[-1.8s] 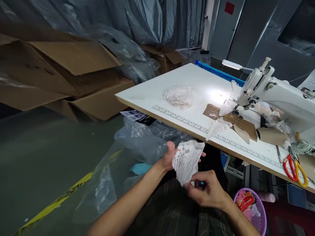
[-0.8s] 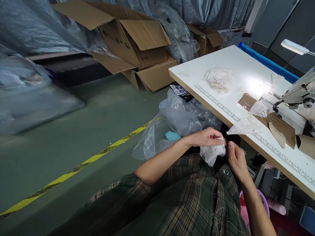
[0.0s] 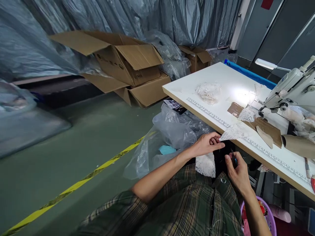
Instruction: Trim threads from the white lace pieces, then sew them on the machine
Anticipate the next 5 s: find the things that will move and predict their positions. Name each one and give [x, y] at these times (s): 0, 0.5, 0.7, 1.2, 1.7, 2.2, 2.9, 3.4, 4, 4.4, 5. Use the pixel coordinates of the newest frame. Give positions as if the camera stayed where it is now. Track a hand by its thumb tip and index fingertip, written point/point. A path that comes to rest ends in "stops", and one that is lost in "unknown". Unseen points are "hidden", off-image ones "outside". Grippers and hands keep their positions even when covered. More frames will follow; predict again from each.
blue thread snips: [234, 159] [231, 160] [223, 172] [225, 157] [219, 155] [221, 160] [236, 157] [226, 172] [220, 152] [217, 154] [234, 152]
white lace piece: [234, 132] [219, 154] [207, 169] [205, 166] [204, 165] [206, 165] hidden hidden hidden hidden hidden
white lace piece: [248, 114] [248, 114] [248, 114] [248, 114] [248, 114] [248, 114] [229, 153] [207, 169] [205, 165] stops
white lace piece: hidden [239, 113] [239, 113] [239, 113] [239, 113] [239, 113] [239, 113] [239, 113] [239, 113] [239, 113] [227, 131]
left hand: [224, 146]/[220, 142] [220, 174]/[213, 169] [221, 153]/[223, 152] [218, 158]/[216, 159] [217, 155]/[214, 157] [216, 154]/[214, 158] [222, 165]/[221, 163] [218, 160]/[222, 156] [217, 156]/[217, 155] [218, 157]/[214, 158] [211, 155]/[213, 151]
right hand: [226, 156]/[227, 161] [220, 157]/[222, 165] [212, 169]/[214, 178] [227, 153]/[219, 163] [220, 152]/[217, 163] [213, 160]/[216, 165] [226, 153]/[228, 157] [216, 167]/[213, 169] [220, 149]/[218, 159] [216, 152]/[218, 163] [225, 144]/[223, 147]

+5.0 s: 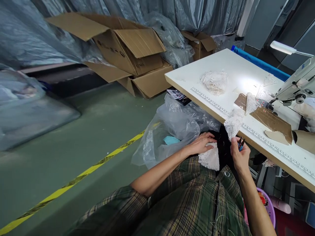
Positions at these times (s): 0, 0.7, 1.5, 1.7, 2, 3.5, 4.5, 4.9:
blue thread snips: [241, 146] [220, 174] [224, 146] [224, 146] [233, 145] [223, 144] [235, 145] [229, 156]
white lace piece: [234, 124] [210, 159] [209, 153] [209, 154] [208, 158] hidden hidden hidden
white lace piece: [251, 104] [251, 104] [251, 104] [251, 104] [251, 104] [210, 158] stops
white lace piece: hidden [252, 107] [252, 107] [252, 107] [252, 107] [252, 107] [252, 107] [231, 136]
left hand: [216, 148]/[218, 143] [221, 150]/[222, 147] [223, 144]/[221, 146] [223, 144]/[220, 146] [222, 148]/[220, 150] [222, 148]/[221, 149] [216, 153]/[219, 140] [220, 151]/[226, 135]
right hand: [232, 137]/[229, 140] [212, 174]/[211, 176] [226, 142]/[223, 152] [224, 142]/[222, 152] [228, 145]/[226, 150] [222, 142]/[221, 153] [223, 141]/[228, 139] [220, 149]/[220, 156]

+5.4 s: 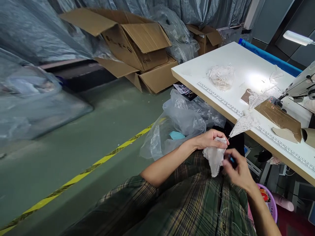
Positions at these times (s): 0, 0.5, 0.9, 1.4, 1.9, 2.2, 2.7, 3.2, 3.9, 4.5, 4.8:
blue thread snips: [231, 160] [231, 140] [227, 143] [229, 154] [250, 158] [240, 150] [241, 151] [236, 161] [228, 150] [229, 153] [239, 151]
white lace piece: [245, 123] [245, 123] [245, 123] [245, 123] [234, 149] [229, 142] [231, 146] [216, 161] [214, 156] stops
left hand: [229, 148]/[227, 146] [228, 143]/[227, 144] [228, 144]/[224, 146] [229, 141]/[228, 135] [220, 154]/[217, 159] [224, 163]/[218, 164] [226, 162]/[223, 160] [227, 156]/[225, 153] [225, 149]/[223, 149] [225, 147]/[223, 147] [231, 137]/[230, 130]
right hand: [222, 160]/[220, 160] [231, 137]/[228, 146] [228, 140]/[227, 150] [220, 152]/[226, 154] [240, 149]/[239, 156] [231, 144]/[232, 146] [232, 146]/[230, 146] [226, 157]/[226, 159] [229, 144]/[225, 153] [220, 152]/[224, 156] [230, 147]/[233, 152]

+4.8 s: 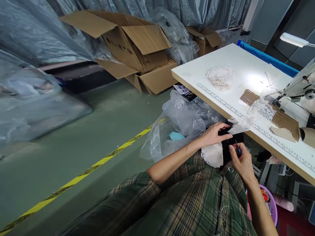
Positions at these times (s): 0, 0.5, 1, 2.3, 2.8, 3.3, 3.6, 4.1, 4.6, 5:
blue thread snips: [238, 150] [241, 154] [231, 148] [229, 153] [242, 149] [232, 162] [231, 144] [226, 139] [232, 153] [245, 147]
white lace piece: [242, 125] [230, 149] [214, 156] [211, 155] hidden hidden hidden hidden hidden hidden
white lace piece: [263, 109] [263, 109] [263, 109] [263, 109] [235, 142] [216, 157] [214, 153] [213, 150] [212, 155] hidden
white lace piece: hidden [242, 125] [242, 125] [242, 125] [242, 125] [242, 125] [242, 125] [242, 125] [242, 125] [242, 138]
left hand: [230, 137]/[229, 130] [231, 150]/[231, 142] [226, 149]/[223, 147] [226, 139]/[226, 129] [228, 154]/[226, 156] [228, 146]/[230, 151] [229, 143]/[225, 142] [227, 139]/[222, 142] [227, 139]/[227, 129] [232, 154]/[227, 156]
right hand: [229, 147]/[232, 151] [231, 148]/[230, 150] [235, 145]/[225, 152] [220, 151]/[226, 153] [233, 142]/[237, 144] [222, 158]/[221, 160] [234, 142]/[227, 151] [226, 136]/[226, 147] [223, 150]/[227, 153] [234, 141]/[238, 143]

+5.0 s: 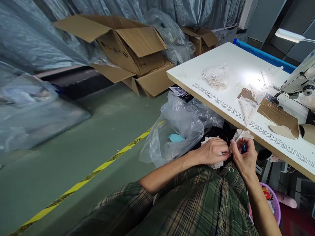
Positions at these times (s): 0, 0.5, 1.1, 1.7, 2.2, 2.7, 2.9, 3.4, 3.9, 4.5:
blue thread snips: [244, 146] [232, 162] [229, 142] [226, 145] [243, 146] [246, 145] [241, 151] [235, 147] [229, 144] [240, 150]
white lace piece: [240, 138] [216, 163] [213, 156] [212, 156] [213, 157] hidden hidden hidden hidden hidden
white lace piece: [248, 109] [248, 109] [248, 109] [248, 109] [248, 109] [233, 134] [231, 150] [215, 153] [214, 153] [214, 159]
left hand: [231, 155]/[226, 157] [226, 141]/[233, 146] [227, 147]/[224, 146] [227, 146]/[220, 148] [222, 144]/[223, 135] [232, 157]/[227, 156] [231, 153]/[230, 141] [229, 146]/[228, 145] [229, 143]/[226, 144] [219, 148]/[221, 144]
right hand: [233, 141]/[237, 143] [221, 158]/[219, 158] [229, 138]/[227, 149] [225, 143]/[226, 153] [235, 140]/[236, 146] [235, 139]/[240, 140] [233, 145]/[231, 145] [236, 144]/[228, 150] [230, 140]/[229, 151] [230, 145]/[231, 147]

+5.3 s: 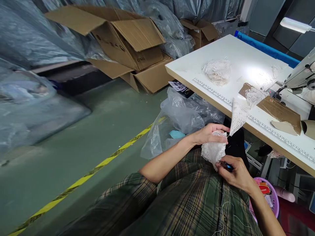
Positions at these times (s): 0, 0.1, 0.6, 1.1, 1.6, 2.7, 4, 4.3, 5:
blue thread snips: [226, 166] [235, 156] [230, 138] [228, 142] [247, 137] [229, 137] [249, 144] [247, 144] [230, 144]
white lace piece: [239, 115] [239, 115] [239, 115] [239, 115] [241, 113] [214, 150] [215, 157] hidden hidden
white lace piece: [255, 96] [255, 96] [255, 96] [255, 96] [255, 96] [255, 96] [240, 118] [238, 141] [215, 153]
left hand: [229, 141]/[231, 133] [230, 142]/[229, 137] [229, 140]/[226, 142] [227, 139]/[224, 142] [222, 149]/[224, 138] [230, 140]/[227, 140] [235, 139]/[231, 141] [235, 156]/[230, 149] [229, 146]/[227, 145]
right hand: [218, 164]/[219, 168] [226, 154]/[223, 156] [232, 135]/[228, 146] [229, 139]/[226, 149] [237, 129]/[236, 129] [230, 134]/[229, 147] [237, 137]/[241, 142] [238, 139]/[239, 142] [233, 140]/[230, 152]

